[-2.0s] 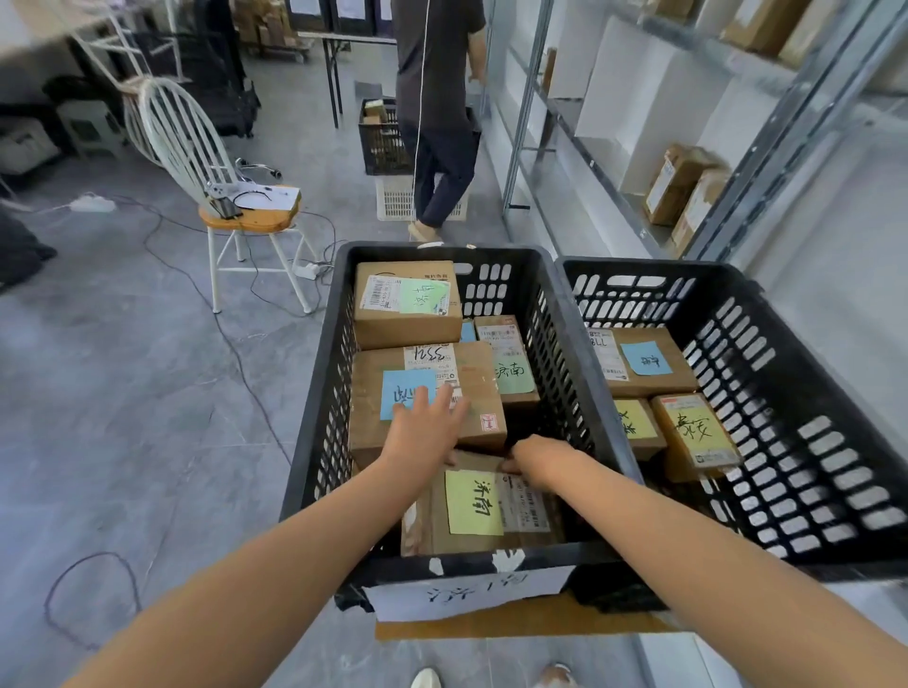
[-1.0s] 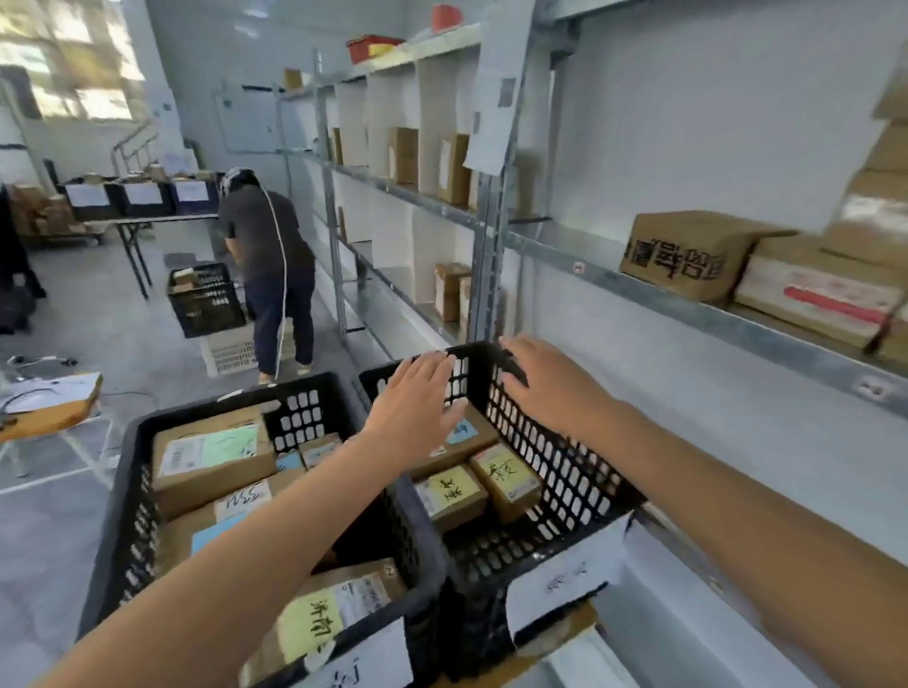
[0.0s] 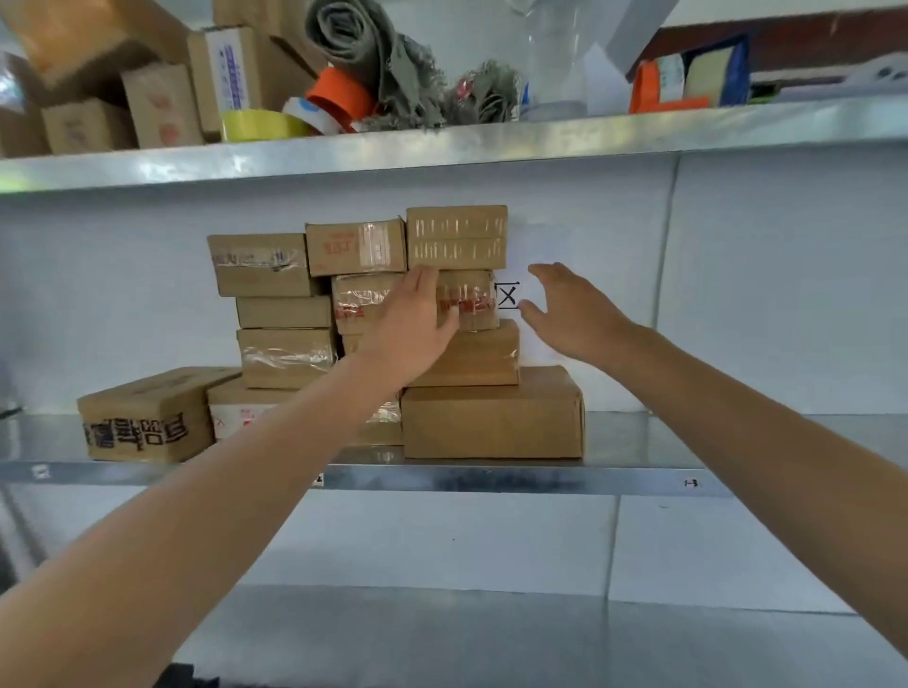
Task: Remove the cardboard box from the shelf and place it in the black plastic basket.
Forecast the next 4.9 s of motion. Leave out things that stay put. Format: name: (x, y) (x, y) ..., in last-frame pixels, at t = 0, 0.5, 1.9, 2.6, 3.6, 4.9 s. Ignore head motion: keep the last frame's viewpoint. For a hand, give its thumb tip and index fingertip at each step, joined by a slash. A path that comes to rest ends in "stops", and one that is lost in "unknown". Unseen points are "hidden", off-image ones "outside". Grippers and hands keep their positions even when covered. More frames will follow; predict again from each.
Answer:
small cardboard box with yellow note: (457, 237) (466, 237) (481, 446) (342, 571) outside outside
left hand: (453, 303)/(433, 264) (442, 239)/(409, 191) (434, 454)/(421, 429) (263, 595)/(275, 580) outside outside
right hand: (523, 301)/(533, 266) (491, 248)/(491, 237) (527, 446)/(515, 448) (399, 535)/(419, 566) outside outside

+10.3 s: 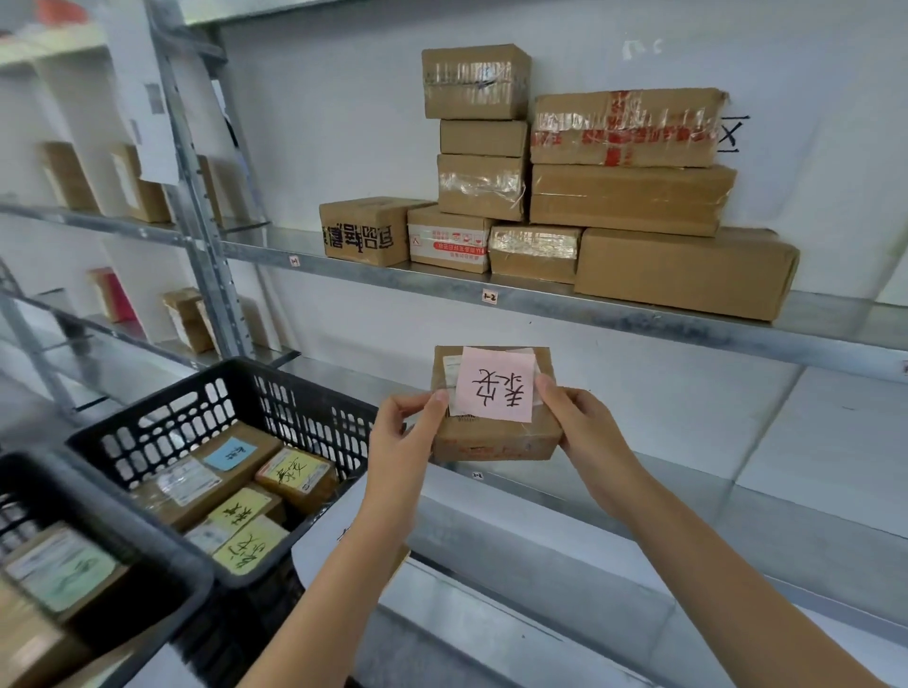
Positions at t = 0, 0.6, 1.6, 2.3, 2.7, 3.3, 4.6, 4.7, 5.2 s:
small cardboard box with pink note: (494, 401) (337, 400) (325, 517) (333, 513) stops
cardboard box with red-printed tape: (626, 128) (626, 128) (626, 128) (626, 128) (626, 128) (626, 128) (644, 102) (638, 122) (615, 215)
left hand: (444, 394)/(437, 403) (265, 422)/(270, 416) (206, 447)/(217, 427) (227, 405)/(227, 393) (310, 337)/(305, 314) (513, 278)/(512, 246) (551, 118)/(555, 97) (532, 120)/(539, 121) (513, 198)/(502, 232)
right hand: (536, 376)/(539, 388) (343, 386)/(355, 376) (334, 491)/(341, 486) (298, 406)/(299, 395) (342, 327)/(345, 305) (570, 248)/(579, 225) (737, 94)/(752, 91) (750, 100)/(751, 114) (726, 215)/(746, 237)

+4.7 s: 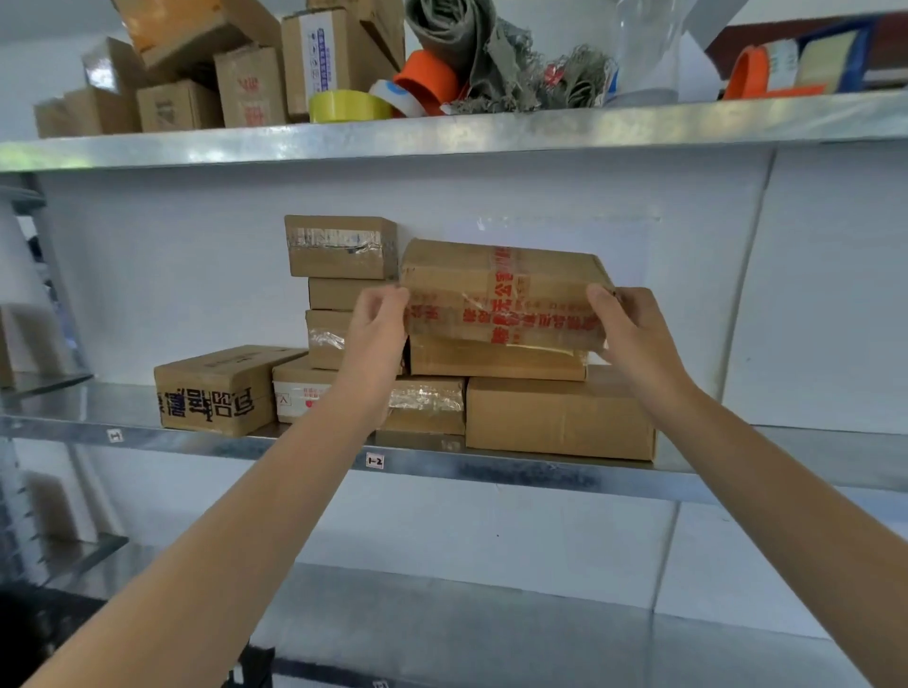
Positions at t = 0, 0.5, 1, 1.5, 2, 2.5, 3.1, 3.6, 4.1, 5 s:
cardboard box with red-printed tape: (505, 295) (499, 387) (497, 387) (483, 456) (468, 510) (321, 563) outside outside outside outside
left hand: (403, 293)/(410, 292) (390, 376)/(381, 410) (385, 406)/(378, 381) (335, 454)/(367, 452) (348, 499)/(342, 534) (212, 581)/(198, 609) outside outside outside outside
right hand: (597, 283)/(598, 289) (601, 382)/(623, 403) (619, 393)/(621, 386) (626, 410)/(624, 467) (587, 487)/(579, 502) (396, 515)/(426, 497) (157, 645)/(175, 630) outside outside outside

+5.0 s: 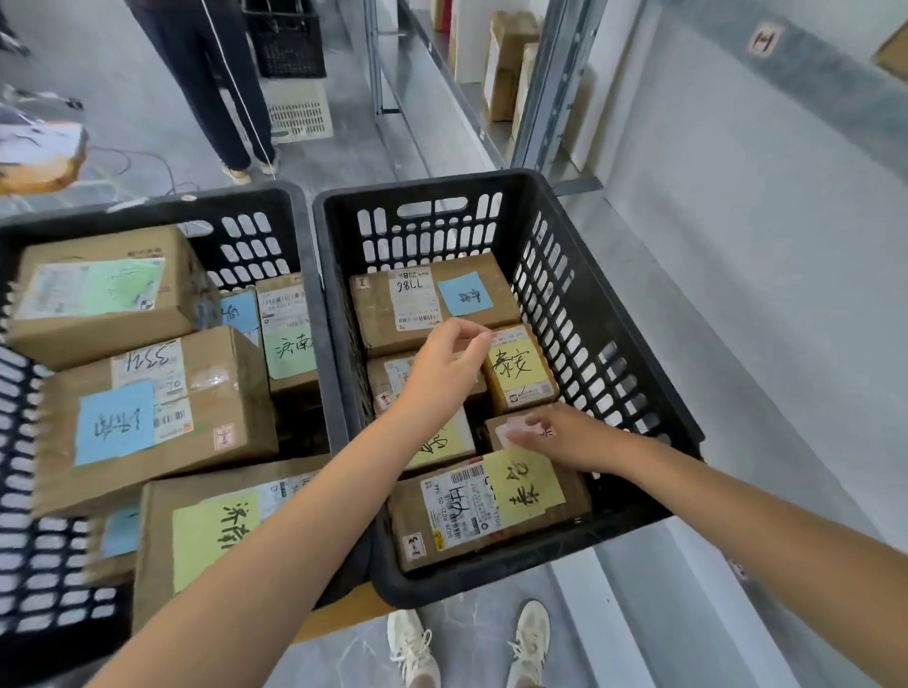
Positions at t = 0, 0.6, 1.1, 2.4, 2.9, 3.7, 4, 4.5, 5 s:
left hand: (486, 329)/(491, 332) (649, 342)/(648, 292) outside unknown
right hand: (503, 432)/(522, 418) (708, 336)/(715, 297) outside unknown

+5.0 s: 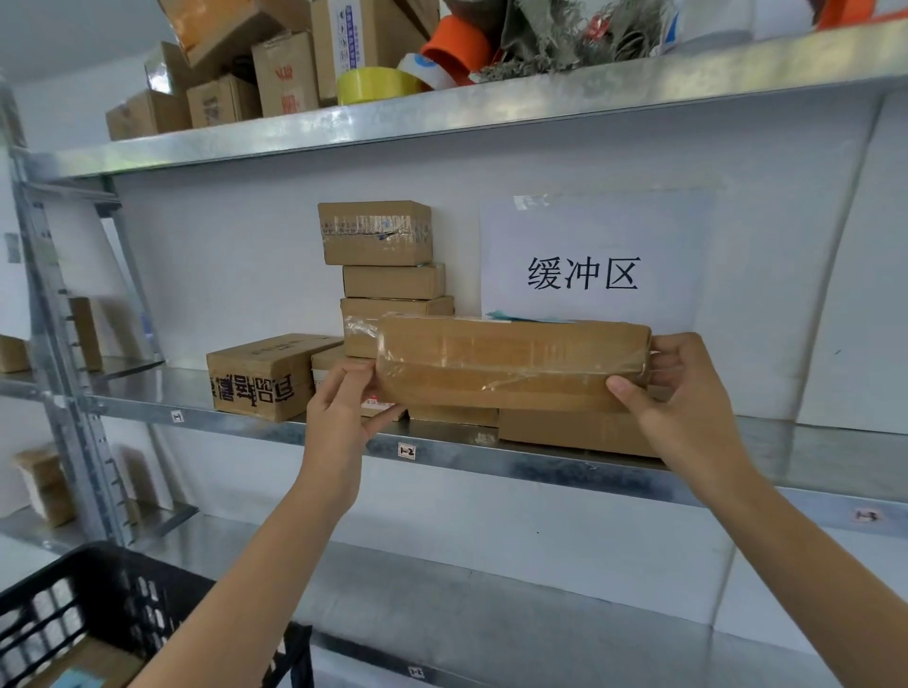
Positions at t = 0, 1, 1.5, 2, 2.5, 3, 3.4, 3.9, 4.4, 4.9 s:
long cardboard box with blue note: (512, 363) (421, 408) (146, 542) outside outside outside outside outside outside hidden
left hand: (370, 370)/(383, 371) (288, 420)/(291, 422) outside outside outside outside outside outside outside (262, 406)/(252, 377)
right hand: (607, 378)/(638, 349) (518, 411)/(533, 395) (233, 497)/(229, 519) outside outside outside outside outside outside (288, 388)/(275, 357)

